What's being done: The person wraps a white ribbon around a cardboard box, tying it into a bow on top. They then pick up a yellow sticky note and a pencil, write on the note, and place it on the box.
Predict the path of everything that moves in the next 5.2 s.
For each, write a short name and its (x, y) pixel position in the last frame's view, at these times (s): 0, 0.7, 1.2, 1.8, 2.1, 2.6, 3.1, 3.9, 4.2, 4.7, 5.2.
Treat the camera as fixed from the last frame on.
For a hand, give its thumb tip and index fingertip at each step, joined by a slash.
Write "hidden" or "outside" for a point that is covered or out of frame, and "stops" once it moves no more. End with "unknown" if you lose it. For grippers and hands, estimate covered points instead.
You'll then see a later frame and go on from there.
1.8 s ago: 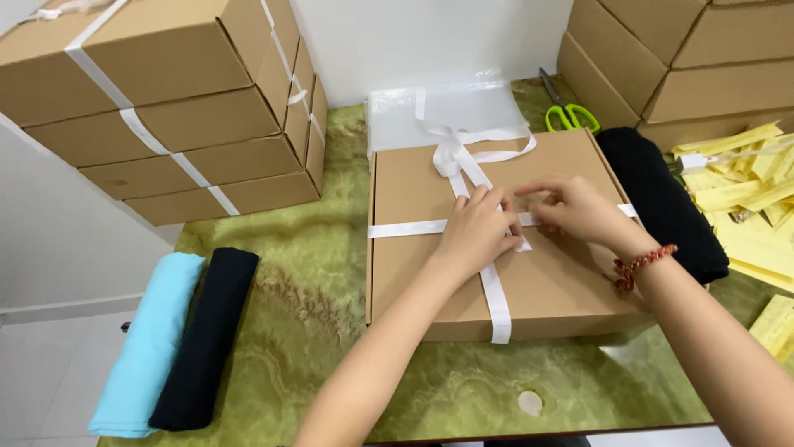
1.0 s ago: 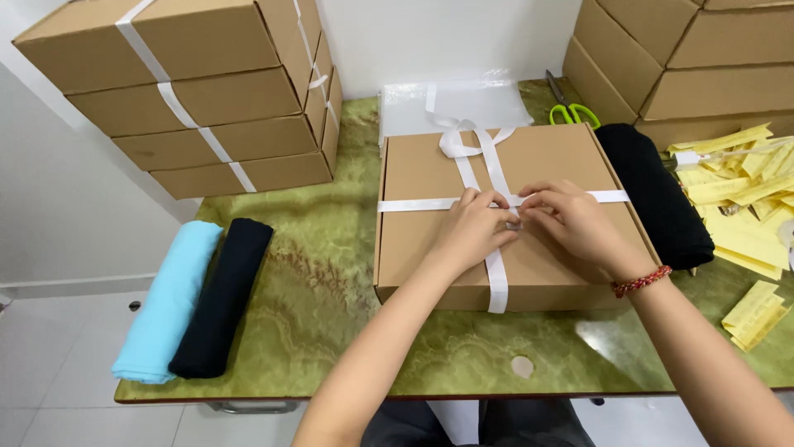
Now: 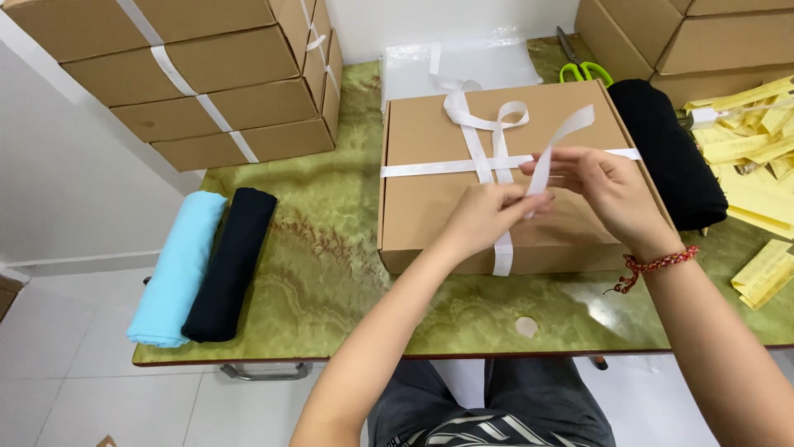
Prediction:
white ribbon: (501, 164) (497, 187) (496, 198) (486, 179) (477, 174) (484, 175) (510, 178) (515, 171) (511, 167) (511, 170) (493, 168)
left hand: (544, 199)/(549, 209) (470, 160)/(476, 178) (499, 186)/(474, 162) (505, 195)/(490, 165) (473, 130)/(459, 128) (495, 210)/(481, 199) (462, 148)/(457, 149) (496, 153)/(485, 145) (485, 139)/(485, 155) (492, 120)/(490, 128) (497, 115)/(494, 122)
right hand: (582, 157)/(537, 157) (554, 307)/(535, 324) (555, 232)/(537, 235) (487, 122)/(477, 135) (504, 154)/(486, 180) (477, 103)/(461, 112) (563, 178)/(536, 194) (539, 175)/(512, 188) (549, 178)/(522, 198) (533, 168)/(520, 165) (506, 53)/(504, 62)

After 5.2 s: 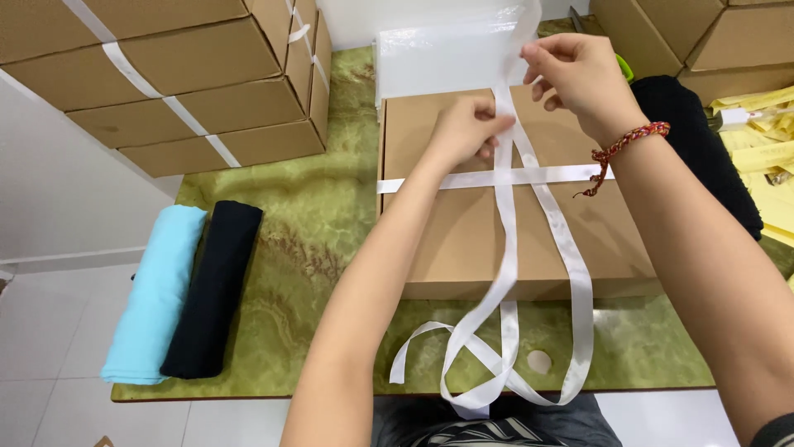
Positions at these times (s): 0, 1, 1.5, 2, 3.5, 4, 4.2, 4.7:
white ribbon: (505, 179) (499, 178) (532, 174) (517, 161) (522, 176) stops
left hand: (510, 119)/(507, 127) (518, 47)/(492, 74) (544, 151)/(513, 160) (528, 187)/(531, 184) (531, 187)/(511, 190) (529, 200)/(505, 207) stops
right hand: (524, 48)/(521, 58) (501, 116)/(506, 128) (496, 91)/(492, 94) (512, 88)/(508, 102) (506, 88)/(502, 101) (500, 101)/(504, 117) (501, 101)/(505, 117) (495, 104)/(512, 120)

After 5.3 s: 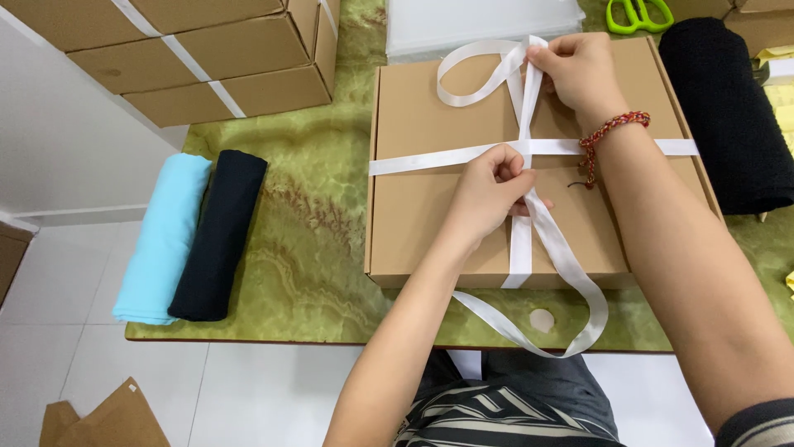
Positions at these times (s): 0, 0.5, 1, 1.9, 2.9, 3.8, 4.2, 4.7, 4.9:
white ribbon: (527, 148) (518, 145) (526, 151) (505, 131) (517, 137) stops
left hand: (532, 175)/(511, 180) (443, 162)/(433, 147) (340, 157)/(326, 136) (461, 156)/(510, 116) (476, 159)/(516, 127) (479, 157)/(517, 136) (476, 158)/(512, 135) (460, 144)/(491, 140) (469, 149)/(462, 154)
right hand: (529, 47)/(533, 72) (552, 54)/(545, 64) (550, 56)/(539, 69) (543, 33)/(532, 48) outside/(658, 9) (550, 134)/(555, 122) (553, 113)/(564, 115) (603, 157)/(601, 184) (610, 147)/(612, 178)

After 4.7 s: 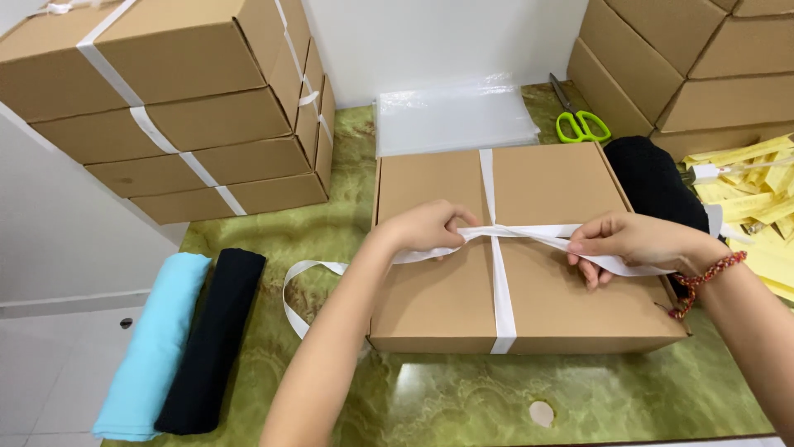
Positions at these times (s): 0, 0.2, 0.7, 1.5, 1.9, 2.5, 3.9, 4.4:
white ribbon: (494, 231) (494, 233) (499, 243) (508, 243) (506, 249) (507, 255) stops
left hand: (451, 239)/(476, 233) (459, 244)/(453, 248) (441, 254)/(429, 264) (466, 176)/(461, 190) (475, 206)/(470, 216) (502, 220)/(506, 226) (498, 243)/(516, 228) (520, 230)/(524, 213)
right hand: (572, 246)/(574, 269) (576, 238)/(583, 264) (606, 236)/(606, 263) (581, 186)/(585, 221) (538, 218)/(566, 240) (533, 241)/(524, 249) (518, 244)/(495, 230) (519, 244)/(495, 230)

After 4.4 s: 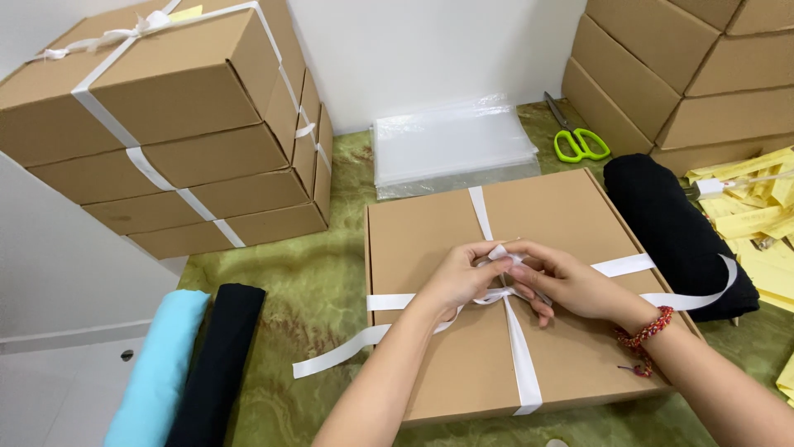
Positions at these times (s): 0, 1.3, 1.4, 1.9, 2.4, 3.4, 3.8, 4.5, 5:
white ribbon: (505, 291) (509, 281) (509, 283) (496, 274) (490, 278) (491, 284) (495, 284) (493, 296) (496, 296)
left hand: (517, 259)/(520, 241) (502, 267)/(518, 260) (507, 271)/(515, 265) (408, 270)/(405, 275) (396, 270)/(387, 282) (427, 253)/(434, 228) (440, 257)/(444, 248) (450, 270)/(448, 234) (451, 295)/(456, 288)
right hand: (517, 272)/(493, 258) (529, 255)/(516, 261) (530, 254)/(521, 262) (603, 236)/(608, 262) (604, 221)/(604, 240) (592, 275)/(599, 278) (549, 254)/(543, 211) (508, 320)/(512, 318) (550, 320)/(591, 338)

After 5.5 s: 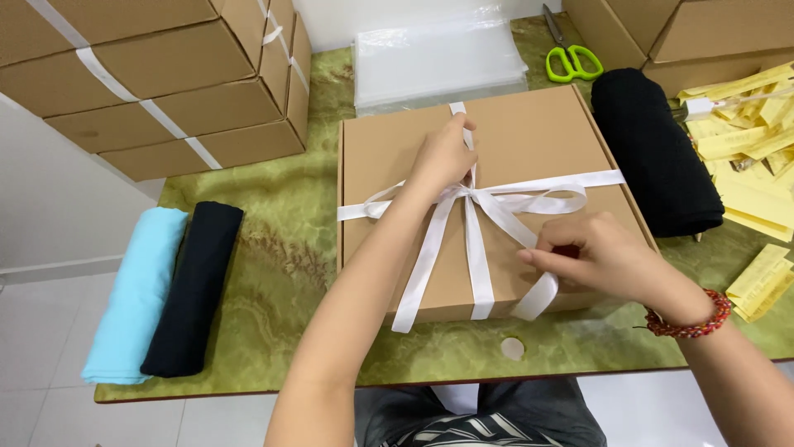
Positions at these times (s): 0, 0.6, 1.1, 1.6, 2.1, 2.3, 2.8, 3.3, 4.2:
white ribbon: (469, 192) (466, 196) (464, 193) (453, 190) stops
flat cardboard box: (484, 201) (484, 201) (484, 201) (484, 201) (478, 203) (470, 202) (434, 199) stops
yellow sticky note: (754, 201) (754, 201) (754, 201) (754, 201) (754, 201) (744, 195) (749, 208) (760, 212) (658, 149)
left hand: (457, 156)/(472, 131) (433, 165)/(433, 158) (388, 209)/(398, 189) (602, 201)/(618, 180) (691, 263)/(646, 257) (671, 254)/(624, 256) (626, 212)/(589, 230) (627, 208)/(604, 223) (611, 152)/(621, 142)
right hand: (523, 258)/(561, 274) (557, 214)/(553, 181) (550, 138)/(549, 125) (638, 179)/(652, 143) (788, 212)/(786, 201) (733, 191)/(741, 189) (726, 194)/(743, 186) (750, 192)/(759, 191) (709, 186)/(709, 196)

